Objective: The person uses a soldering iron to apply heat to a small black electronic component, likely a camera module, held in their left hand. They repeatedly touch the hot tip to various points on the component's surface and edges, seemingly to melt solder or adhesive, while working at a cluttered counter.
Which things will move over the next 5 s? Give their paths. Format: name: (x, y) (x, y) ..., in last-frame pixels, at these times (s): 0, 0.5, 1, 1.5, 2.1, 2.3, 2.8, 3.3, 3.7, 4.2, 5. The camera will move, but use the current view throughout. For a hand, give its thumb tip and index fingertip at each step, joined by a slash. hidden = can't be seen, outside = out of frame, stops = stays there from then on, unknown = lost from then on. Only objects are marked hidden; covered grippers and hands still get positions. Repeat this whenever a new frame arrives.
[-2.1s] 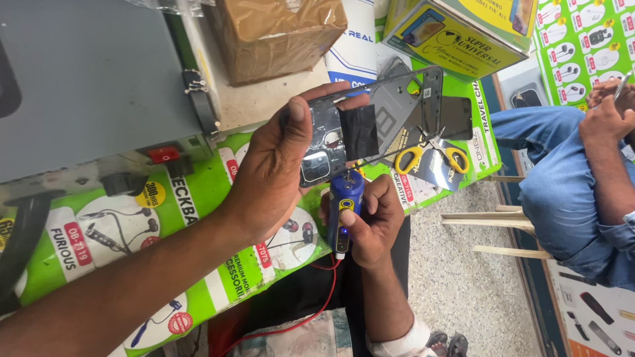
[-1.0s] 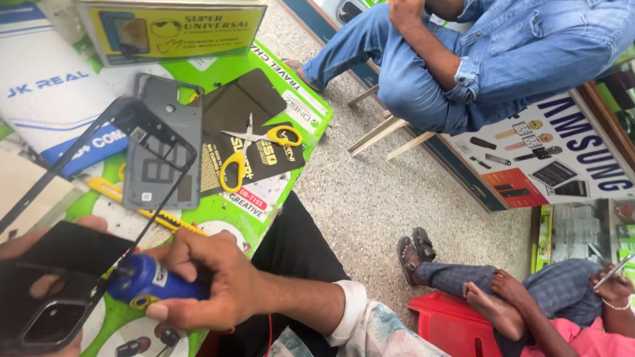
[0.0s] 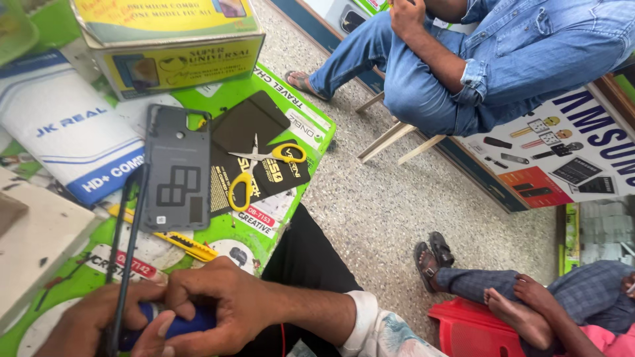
black phone mid-frame: (127, 263) (99, 271) (86, 285) (69, 259) (35, 270) (27, 274) outside outside outside outside outside
blue soldering tool with red cord: (169, 322) (170, 324) (174, 330) (174, 330) (147, 320) (144, 328) (150, 282) (149, 315) (148, 324) (156, 323) (193, 281)
left hand: (164, 323)/(148, 309) (150, 307)/(134, 295) (123, 298)/(104, 293) (108, 303)/(101, 295) (81, 295)/(78, 301) (90, 299)/(82, 305) (22, 303)/(31, 292) (87, 316)/(41, 280) outside outside outside
right hand: (177, 349)/(202, 318) (161, 354)/(190, 322) (329, 163)/(335, 153) (337, 148)/(339, 141) outside/(108, 303) outside/(116, 314) (153, 299)/(136, 277) (141, 354)/(120, 310) outside/(98, 321) outside/(97, 326) (175, 293)/(137, 269)

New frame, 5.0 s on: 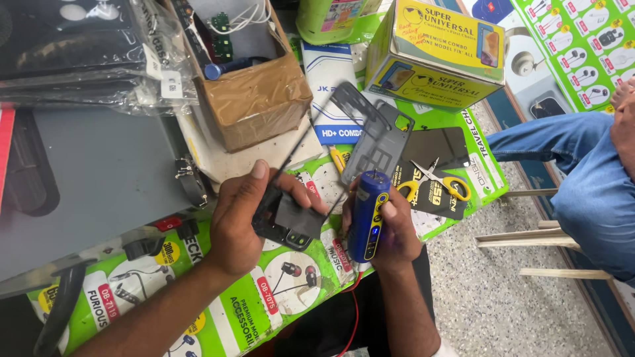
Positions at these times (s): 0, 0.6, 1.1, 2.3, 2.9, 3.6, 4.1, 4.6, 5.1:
black phone mid-frame: (319, 171) (326, 186) (324, 197) (281, 124) (277, 128) (289, 133) (281, 140) (277, 139) (272, 141)
blue soldering tool with red cord: (368, 216) (376, 221) (363, 225) (343, 229) (342, 226) (350, 227) stops
small black camera lens cover: (298, 239) (295, 251) (286, 259) (325, 170) (334, 164) (333, 173) (332, 175) (328, 174) (322, 176)
left hand: (255, 162)/(301, 204) (255, 169)/(301, 215) (232, 160)/(301, 217) (302, 185)/(286, 152) (311, 194)/(296, 168) (311, 196)/(300, 175) (306, 195)/(294, 177) (305, 197)/(280, 201) (298, 196)/(268, 203)
right hand: (390, 210)/(356, 186) (401, 216)/(364, 192) (380, 219)/(351, 200) (346, 233)/(328, 214) (342, 233)/(326, 203) (350, 230)/(335, 204) stops

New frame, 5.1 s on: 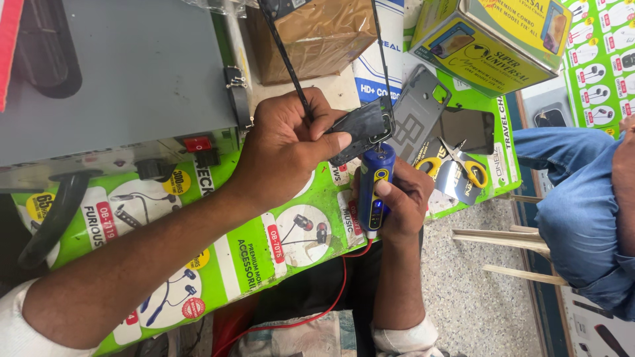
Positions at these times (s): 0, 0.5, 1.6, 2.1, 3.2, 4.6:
black phone mid-frame: (335, 71) (338, 72) (319, 151) (256, 107) (301, 115) (350, 147)
blue soldering tool with red cord: (375, 188) (421, 176) (398, 174) stops
small black camera lens cover: (379, 125) (378, 136) hidden (270, 136) (324, 139) (374, 183)
left hand: (345, 141)/(313, 140) (340, 143)/(310, 139) (287, 155)/(278, 137) (272, 148)/(275, 127) (307, 151)/(295, 151) (334, 194)/(348, 139)
right hand: (383, 188)/(367, 167) (452, 163)/(418, 137) (395, 201)/(389, 186) (469, 193)/(465, 178) (553, 167)/(570, 157) (414, 194)/(425, 169)

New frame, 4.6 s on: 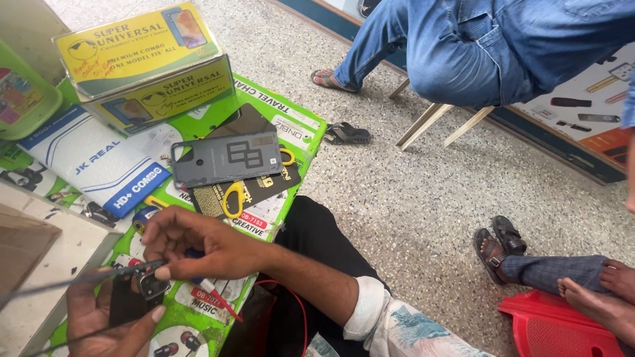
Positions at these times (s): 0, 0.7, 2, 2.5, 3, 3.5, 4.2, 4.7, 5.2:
black phone mid-frame: (74, 302) (80, 287) (62, 285) (77, 285) (71, 286) (56, 300) (70, 310) (41, 305) (43, 307)
small black camera lens cover: (153, 285) (162, 267) (157, 271) (163, 272) (170, 274) (163, 279) (167, 276) (175, 253) (173, 256)
left hand: (159, 308)/(112, 269) (149, 291)/(139, 274) (146, 293)/(139, 279) (148, 301)/(148, 281) (152, 300)/(151, 285) (153, 300)/(130, 294) (136, 309)/(116, 307) (129, 307)/(123, 292) (132, 310)/(127, 292)
right hand: (165, 277)/(158, 248) (173, 260)/(170, 227) (173, 282)/(156, 247) (178, 273)/(162, 233) (181, 286)/(161, 251) (174, 299)/(152, 264) (182, 286)/(160, 260) (177, 259)/(167, 238) (172, 262)/(162, 249)

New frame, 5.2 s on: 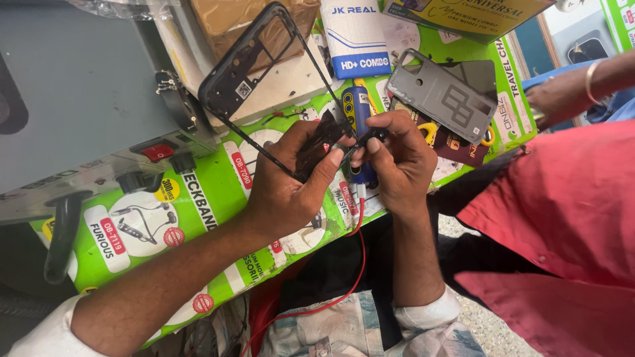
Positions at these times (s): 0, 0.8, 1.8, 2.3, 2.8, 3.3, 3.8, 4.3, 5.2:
black phone mid-frame: (276, 94) (284, 101) (277, 97) (261, 97) (279, 109) (280, 110) (276, 115) (268, 95) (274, 125)
small black camera lens cover: (376, 136) (378, 134) (397, 126) (387, 136) (358, 144) (362, 148) (357, 145) (346, 144) (351, 145)
right hand: (371, 141)/(371, 123) (376, 140)/(377, 121) (392, 127)/(401, 111) (383, 136)/(400, 129) (352, 156)/(363, 148) (350, 160)/(361, 160) (348, 162)/(358, 152) (359, 159)/(383, 125) (361, 162)/(370, 131)

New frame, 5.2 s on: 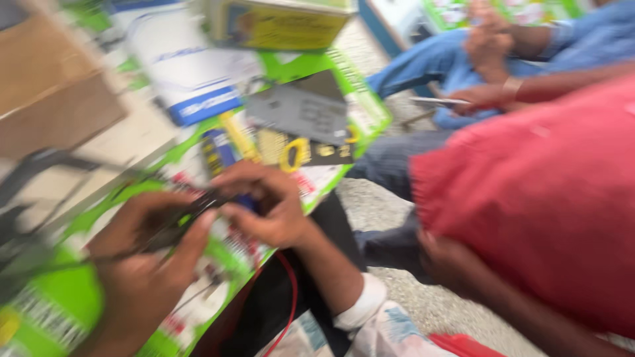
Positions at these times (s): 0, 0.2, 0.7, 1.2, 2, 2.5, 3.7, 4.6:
black phone mid-frame: (99, 218) (117, 224) (92, 205) (66, 196) (92, 202) (59, 194) (144, 154) (123, 161)
small black camera lens cover: (206, 202) (204, 206) (210, 207) (190, 202) (209, 201) (190, 194) (235, 205) (221, 182)
left hand: (205, 219)/(190, 202) (201, 225)/(180, 204) (199, 224)/(166, 196) (194, 217)/(169, 195) (206, 222)/(201, 211) (185, 212)/(182, 198) (196, 217)/(198, 210) (190, 209)/(192, 194)
right hand: (229, 212)/(223, 180) (223, 215)/(221, 196) (207, 220)/(202, 185) (201, 227)/(201, 186) (227, 212)/(227, 181) (199, 220)/(194, 176) (241, 208)/(251, 137) (236, 187)/(239, 158)

